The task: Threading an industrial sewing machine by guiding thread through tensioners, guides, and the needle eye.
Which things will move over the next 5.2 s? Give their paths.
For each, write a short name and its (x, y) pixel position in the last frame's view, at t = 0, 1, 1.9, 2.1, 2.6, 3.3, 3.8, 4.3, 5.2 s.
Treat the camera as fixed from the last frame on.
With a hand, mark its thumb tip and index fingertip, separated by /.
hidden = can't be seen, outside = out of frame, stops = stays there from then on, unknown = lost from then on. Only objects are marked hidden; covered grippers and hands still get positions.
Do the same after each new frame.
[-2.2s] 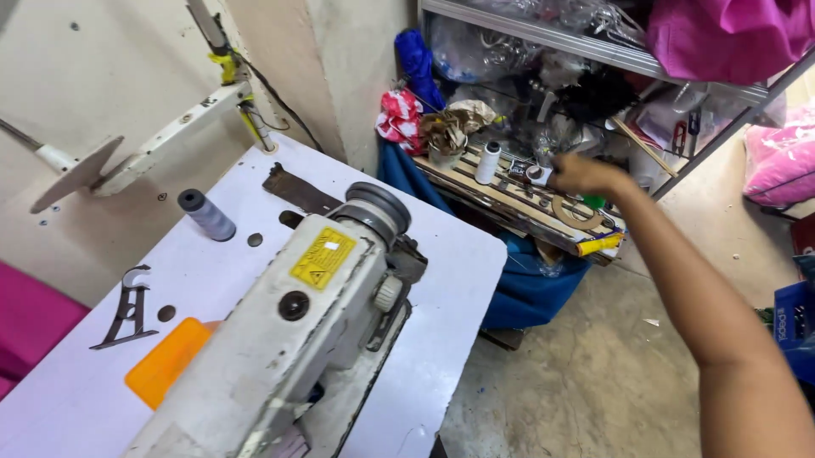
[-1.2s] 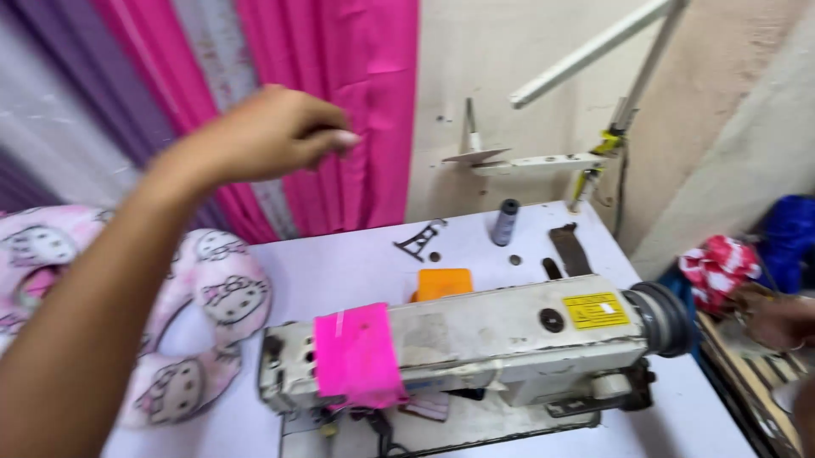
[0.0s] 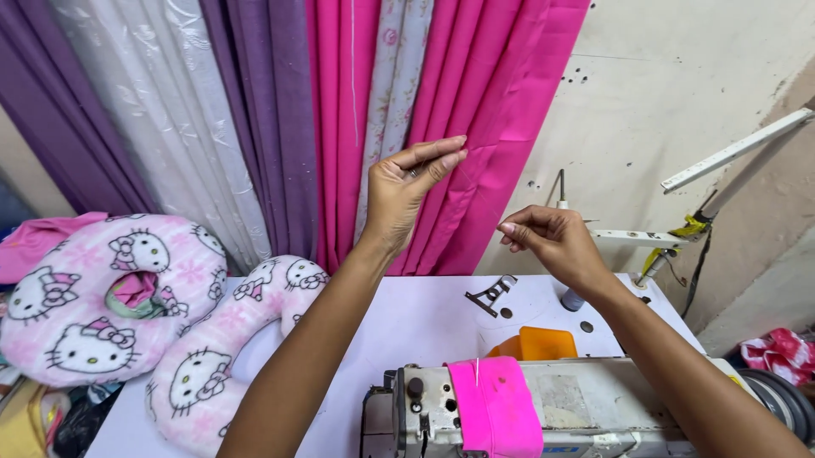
thin sewing thread: (484, 193) (666, 209) (674, 196) (676, 199) (674, 191) (670, 187) (581, 304) (467, 452) outside
left hand: (457, 156)/(457, 136) (642, 191)/(647, 193) (651, 174)/(660, 177) (652, 176)/(660, 179) (658, 178)/(664, 181) (656, 184)/(668, 175) (531, 252)/(538, 235) outside/(438, 455) outside
right hand: (504, 227)/(500, 227) (703, 240)/(698, 227) (709, 224)/(703, 221) (710, 224)/(704, 223) (691, 206)/(695, 204) (693, 188)/(701, 195) (616, 336)/(621, 340) (535, 427)/(499, 419) (534, 455)/outside

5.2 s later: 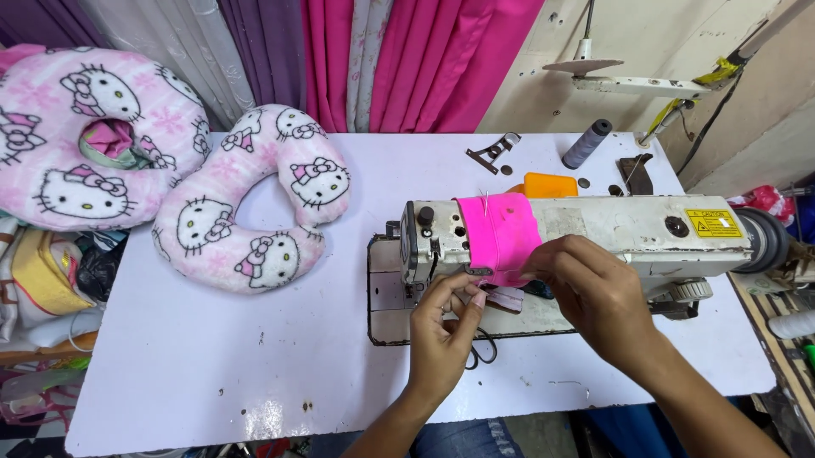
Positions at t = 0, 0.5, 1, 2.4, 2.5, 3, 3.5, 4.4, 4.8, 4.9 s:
bright pink fabric band: (499, 237) (499, 237) (499, 237) (543, 242) (559, 240) (574, 241) stops
thin sewing thread: (504, 282) (514, 276) (503, 278) (677, 243) (711, 246) (597, 303) (506, 281) (480, 323) (454, 395) (471, 363)
left hand: (481, 299)/(483, 285) (491, 309)/(490, 281) (488, 307)/(490, 286) (521, 280)/(547, 224) (538, 280)/(561, 222) (485, 290)/(482, 259) (490, 302)/(497, 284) (478, 347)/(481, 333) (449, 401)/(454, 390) (459, 375)/(462, 364)
right hand: (543, 263)/(531, 271) (539, 268)/(534, 271) (533, 243)/(522, 256) (696, 241)/(692, 242) (730, 243)/(730, 244) (607, 295)/(601, 302) (551, 255)/(527, 273) (504, 335)/(512, 321) (469, 400)/(468, 389) (488, 361)/(486, 356)

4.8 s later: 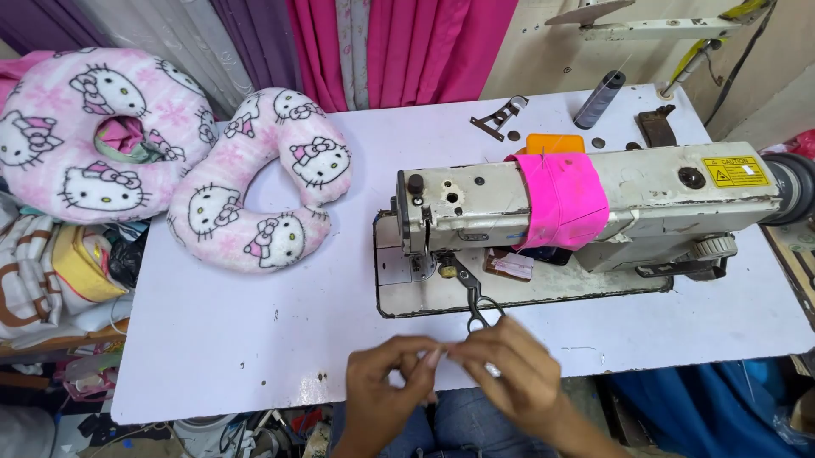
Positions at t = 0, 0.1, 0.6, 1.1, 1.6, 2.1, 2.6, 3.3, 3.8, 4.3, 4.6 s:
thin sewing thread: (444, 350) (461, 319) (472, 234) (463, 236) (415, 359) (466, 351) (465, 308) (444, 295) (455, 304) (455, 308) (453, 310)
left hand: (441, 356)/(446, 346) (451, 331)/(454, 321) (461, 251)/(469, 237) (460, 245)/(464, 235) (401, 370)/(408, 362) (469, 309)/(480, 305) (469, 325)/(464, 329) (451, 335)/(451, 327) (461, 352)/(464, 339) (459, 347)/(457, 343) (458, 346)/(458, 351)
right hand: (458, 353)/(456, 342) (476, 316)/(474, 310) (489, 221)/(485, 223) (475, 243)/(472, 240) (440, 351)/(424, 346) (462, 409)/(447, 390) (472, 306)/(475, 286) (442, 285)/(446, 281) (452, 279)/(450, 278) (455, 283)/(452, 285) (454, 284)/(452, 286)

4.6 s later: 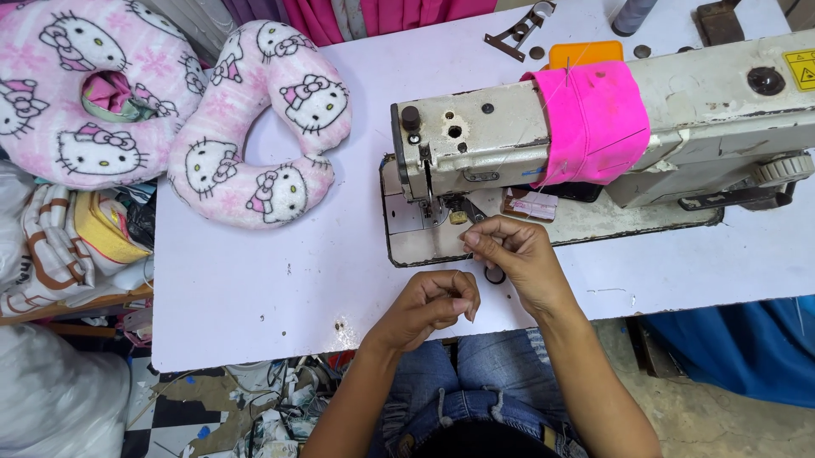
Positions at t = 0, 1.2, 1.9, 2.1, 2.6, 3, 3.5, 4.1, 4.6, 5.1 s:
thin sewing thread: (466, 265) (457, 265) (464, 258) (463, 263) (463, 255) (450, 225) (445, 220) (446, 218) (445, 220) (456, 216)
left hand: (471, 304)/(472, 309) (461, 300)/(450, 301) (459, 284)/(452, 289) (459, 288)/(454, 299) (460, 278)/(458, 288) (412, 234)/(431, 248) (409, 229)/(426, 245) (409, 222)/(426, 236) (411, 225)/(426, 237) (431, 215)/(444, 230)
right hand: (467, 236)/(465, 238) (461, 239)/(457, 242) (472, 224)/(465, 229) (473, 230)/(466, 235) (476, 222)/(470, 226) (478, 199)/(473, 203) (471, 194)/(472, 197) (468, 199)/(468, 200) (465, 201)/(467, 202) (476, 196)/(473, 201)

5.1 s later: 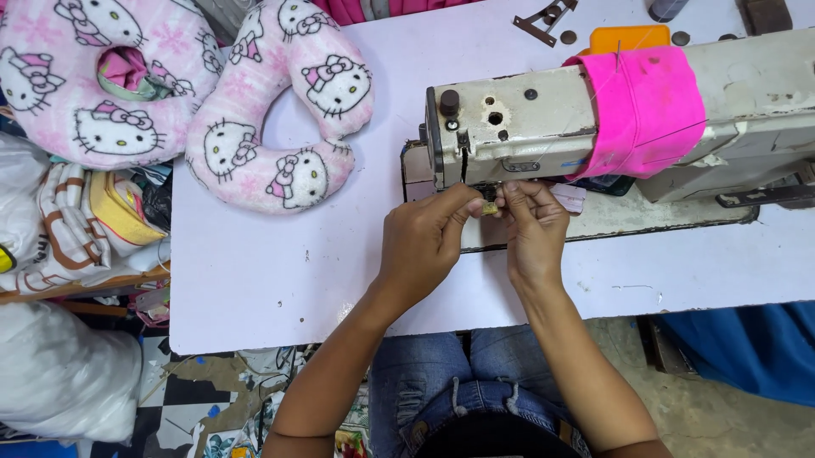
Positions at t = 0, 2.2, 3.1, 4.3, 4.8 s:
thin sewing thread: (492, 200) hidden hidden (455, 182) (458, 182)
right hand: (508, 180)/(505, 185) (505, 245)/(489, 231) outside/(291, 435) (473, 172)/(470, 172) (472, 174)/(468, 175)

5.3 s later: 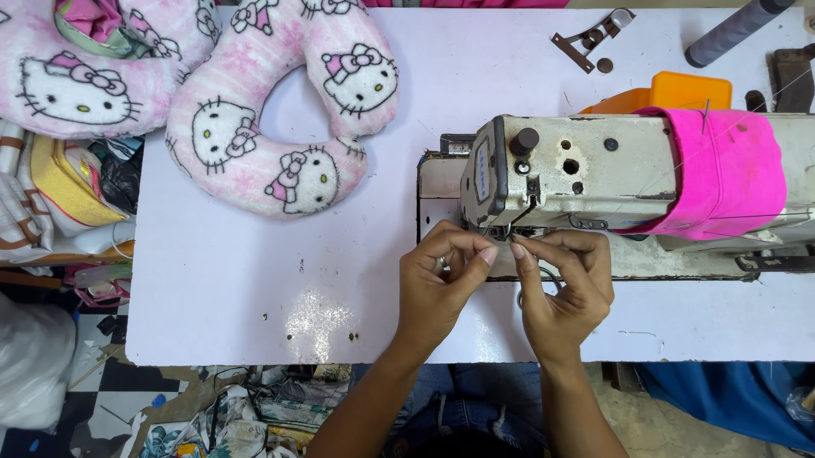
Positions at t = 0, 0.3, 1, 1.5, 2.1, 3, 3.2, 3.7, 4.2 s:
thin sewing thread: (504, 244) (504, 276) (498, 307) (503, 311) (509, 310) (506, 317) (503, 333) (505, 319) (501, 322)
left hand: (495, 253)/(494, 244) (492, 275)/(490, 275) (494, 318)/(491, 299) (489, 316)/(500, 305) (491, 315)/(503, 306) (489, 324)/(506, 319) (506, 336)/(516, 329) (499, 316)/(504, 317) (492, 314)/(500, 319)
right hand: (518, 243)/(522, 238) (515, 272)/(519, 266) (502, 306)/(506, 302) (503, 311)/(515, 310) (519, 315)/(522, 306) (518, 327)/(512, 318) (495, 338)/(493, 329) (508, 323)/(492, 314) (505, 328)/(501, 314)

